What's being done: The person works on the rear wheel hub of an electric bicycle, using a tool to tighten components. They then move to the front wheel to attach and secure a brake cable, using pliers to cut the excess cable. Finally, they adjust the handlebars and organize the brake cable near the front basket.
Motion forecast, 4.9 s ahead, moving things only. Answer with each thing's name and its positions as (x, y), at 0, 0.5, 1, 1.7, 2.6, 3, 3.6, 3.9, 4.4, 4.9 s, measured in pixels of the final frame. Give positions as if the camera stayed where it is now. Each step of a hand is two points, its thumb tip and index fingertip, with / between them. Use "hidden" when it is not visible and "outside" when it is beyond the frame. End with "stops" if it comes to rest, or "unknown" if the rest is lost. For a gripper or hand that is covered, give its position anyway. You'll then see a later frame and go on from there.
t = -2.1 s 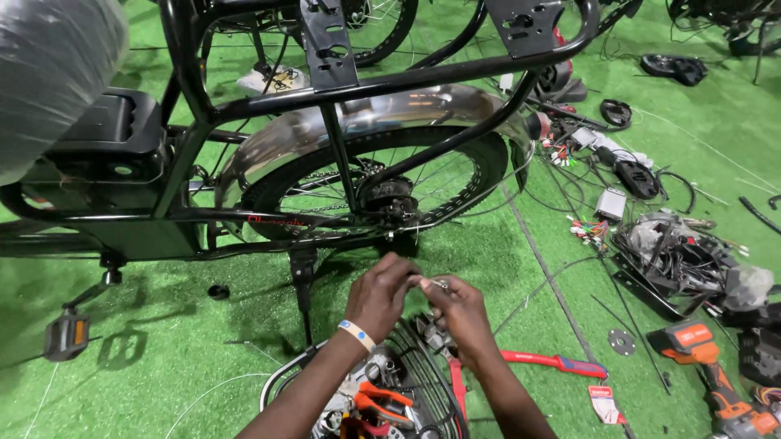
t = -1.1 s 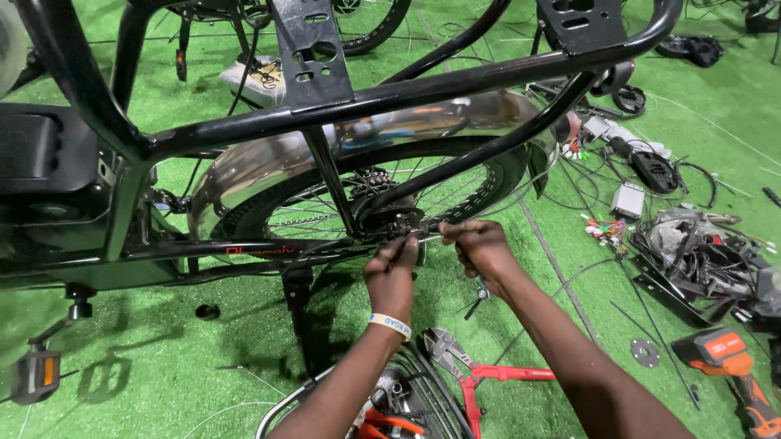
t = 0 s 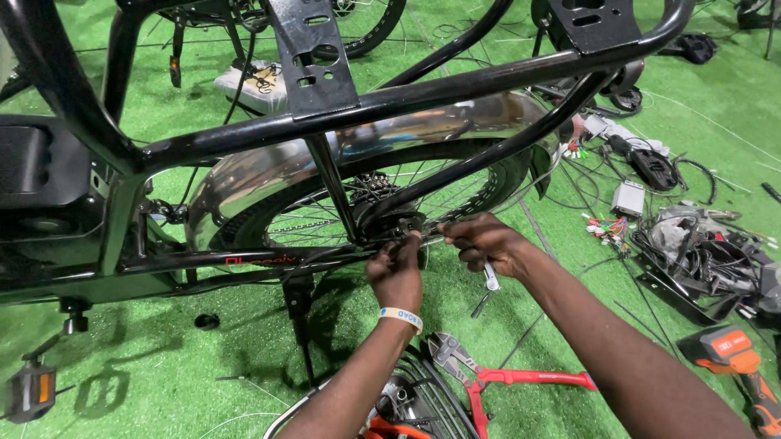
folding hex key set: (488, 271) (491, 268) (482, 256) (477, 241) (475, 254) (474, 245) (466, 241) (468, 263) (454, 250) (446, 282)
left hand: (426, 239)/(420, 249) (420, 241)/(419, 249) (424, 238)/(419, 247) (416, 238)/(422, 250) (423, 246)/(425, 244) (423, 247)/(426, 245) (421, 251)/(429, 244) (419, 245)/(429, 251) (382, 274)/(371, 258) (379, 254)/(385, 252)
right hand: (444, 233)/(446, 237) (433, 228)/(445, 239) (462, 233)/(458, 260) (460, 248)/(458, 240) (452, 255)/(452, 242) (459, 254)/(461, 241) (458, 240)/(463, 235) (443, 259)/(440, 247) (438, 259)/(442, 259) (417, 254)/(414, 264)

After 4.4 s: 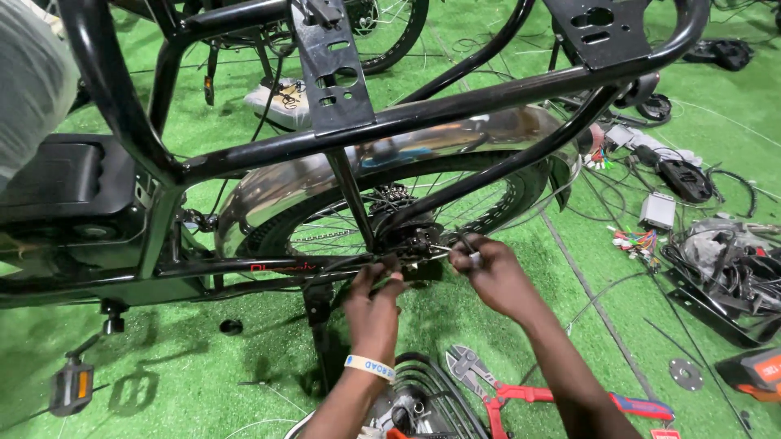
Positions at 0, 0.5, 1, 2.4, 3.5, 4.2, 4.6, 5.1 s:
folding hex key set: (472, 256) (464, 287) (437, 315) (469, 337) (448, 333) (457, 336) (462, 338) (461, 359)
black brake cable with bare wire end: (372, 260) (379, 258) (384, 265) (394, 287) stops
left hand: (400, 278)/(390, 263) (398, 259)/(404, 257) (399, 269)/(408, 274) (411, 293)/(413, 289) stops
right hand: (456, 265)/(460, 265) (435, 259)/(432, 269) (423, 260)/(422, 267) (438, 318)/(442, 317) (426, 311)/(424, 311) (426, 315)/(428, 307) (435, 317)/(437, 317) (445, 318)/(442, 317)

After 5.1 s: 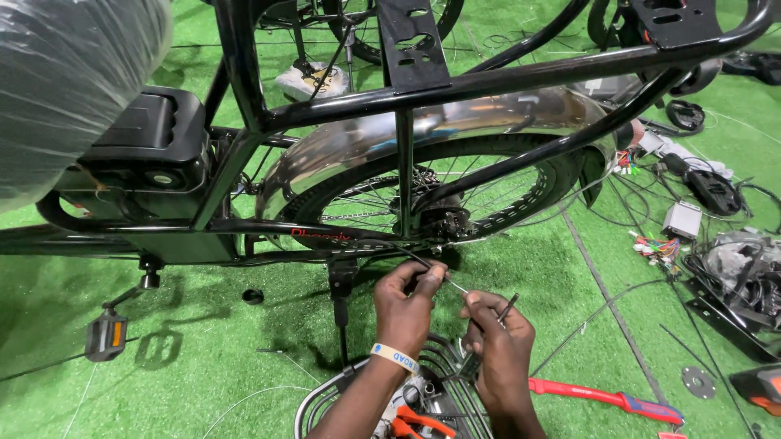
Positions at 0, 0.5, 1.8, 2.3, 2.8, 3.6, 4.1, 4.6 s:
folding hex key set: (483, 339) (474, 341) (455, 345) (474, 387) (422, 429) (437, 410) (474, 414) (475, 404)
black wire basket of tools: (415, 400) (415, 400) (415, 400) (415, 400) (415, 400) (415, 400) outside outside
black brake cable with bare wire end: (422, 262) (420, 260) (414, 263) (363, 261) hidden hidden hidden hidden
left hand: (441, 269)/(445, 268) (440, 270)/(443, 266) (436, 281)/(442, 280) (376, 387)/(366, 367) outside/(409, 437) (429, 434)/(433, 409) outside outside
right hand: (471, 299)/(467, 297) (462, 295)/(464, 293) (446, 294)/(462, 299) (459, 345)/(459, 339) (432, 393)/(428, 380) (436, 388)/(425, 382) (457, 397)/(473, 362) (426, 417)/(444, 388)

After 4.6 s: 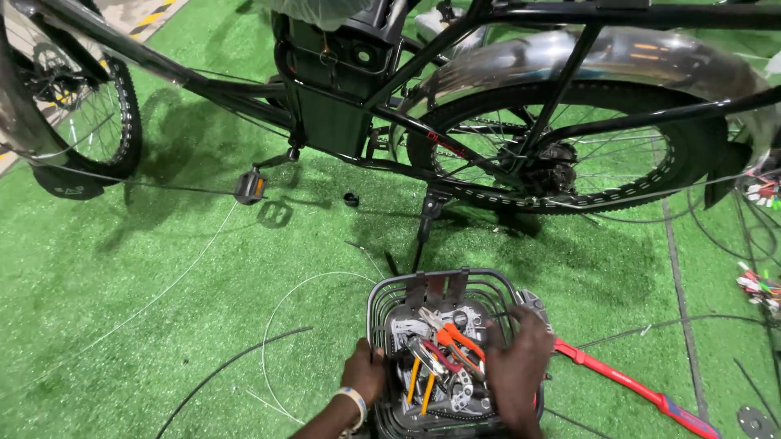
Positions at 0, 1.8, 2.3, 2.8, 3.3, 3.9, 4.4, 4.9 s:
black wire basket of tools: (447, 356) outside outside outside outside outside outside outside
left hand: (378, 350)/(375, 357) outside outside outside outside outside outside outside

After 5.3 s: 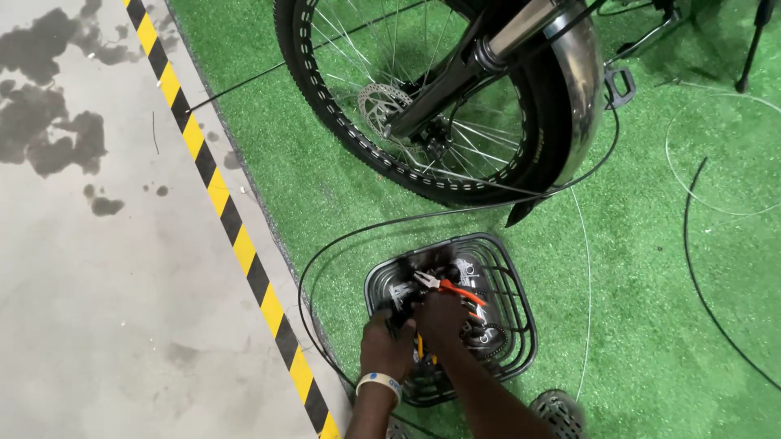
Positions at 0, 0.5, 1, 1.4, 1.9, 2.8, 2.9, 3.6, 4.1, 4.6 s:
folding hex key set: hidden (449, 290) (561, 290) (555, 293) (513, 246) (478, 240) (485, 241) (483, 239) (502, 245) (484, 242)
long black brake cable: (409, 217) (429, 212) (474, 252) (425, 235) (416, 273) stops
left hand: (411, 321)/(401, 315) (459, 215)/(456, 197) (480, 247)/(488, 248) (436, 229)/(442, 223) (498, 236)/(494, 248) (466, 230)/(479, 240) (474, 229)/(486, 241) (468, 232)/(482, 237) (501, 246)/(502, 236) (481, 232)/(469, 232)
right hand: (416, 306)/(430, 308) (433, 322)/(441, 318) (577, 282)/(582, 283) (568, 277)/(573, 281) (522, 245)/(530, 242) (476, 259)/(478, 244) (498, 253)/(495, 252) (484, 252)/(494, 221) (499, 249)/(507, 227) (484, 232)/(484, 209)

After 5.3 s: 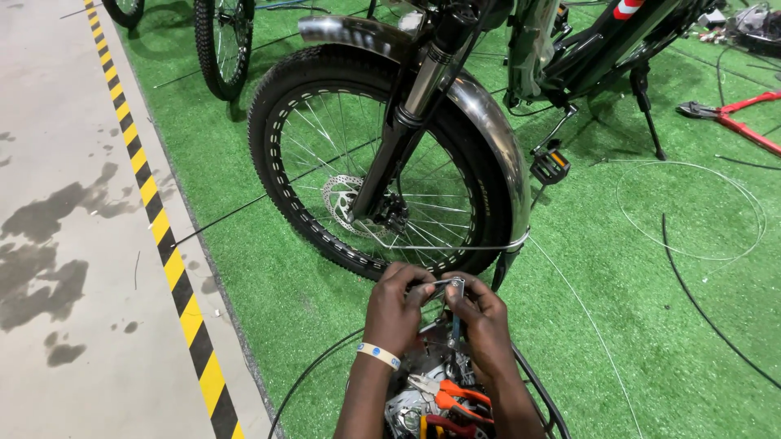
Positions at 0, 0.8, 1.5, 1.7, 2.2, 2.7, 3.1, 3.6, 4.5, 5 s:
folding hex key set: (456, 305) (416, 292) (436, 298) (445, 295) (423, 289) (427, 269) (424, 282) (426, 270) (419, 294) (407, 296)
left hand: (431, 282)/(431, 282) (391, 227)/(381, 223) stops
right hand: (446, 290)/(445, 277) (424, 250)/(422, 259) (422, 251)/(421, 257) (424, 245)/(422, 254) (436, 252)/(408, 264) (419, 265)/(415, 267) (429, 250)/(403, 268) (404, 273)/(422, 261) (422, 252)/(415, 254) (414, 252)/(409, 256)

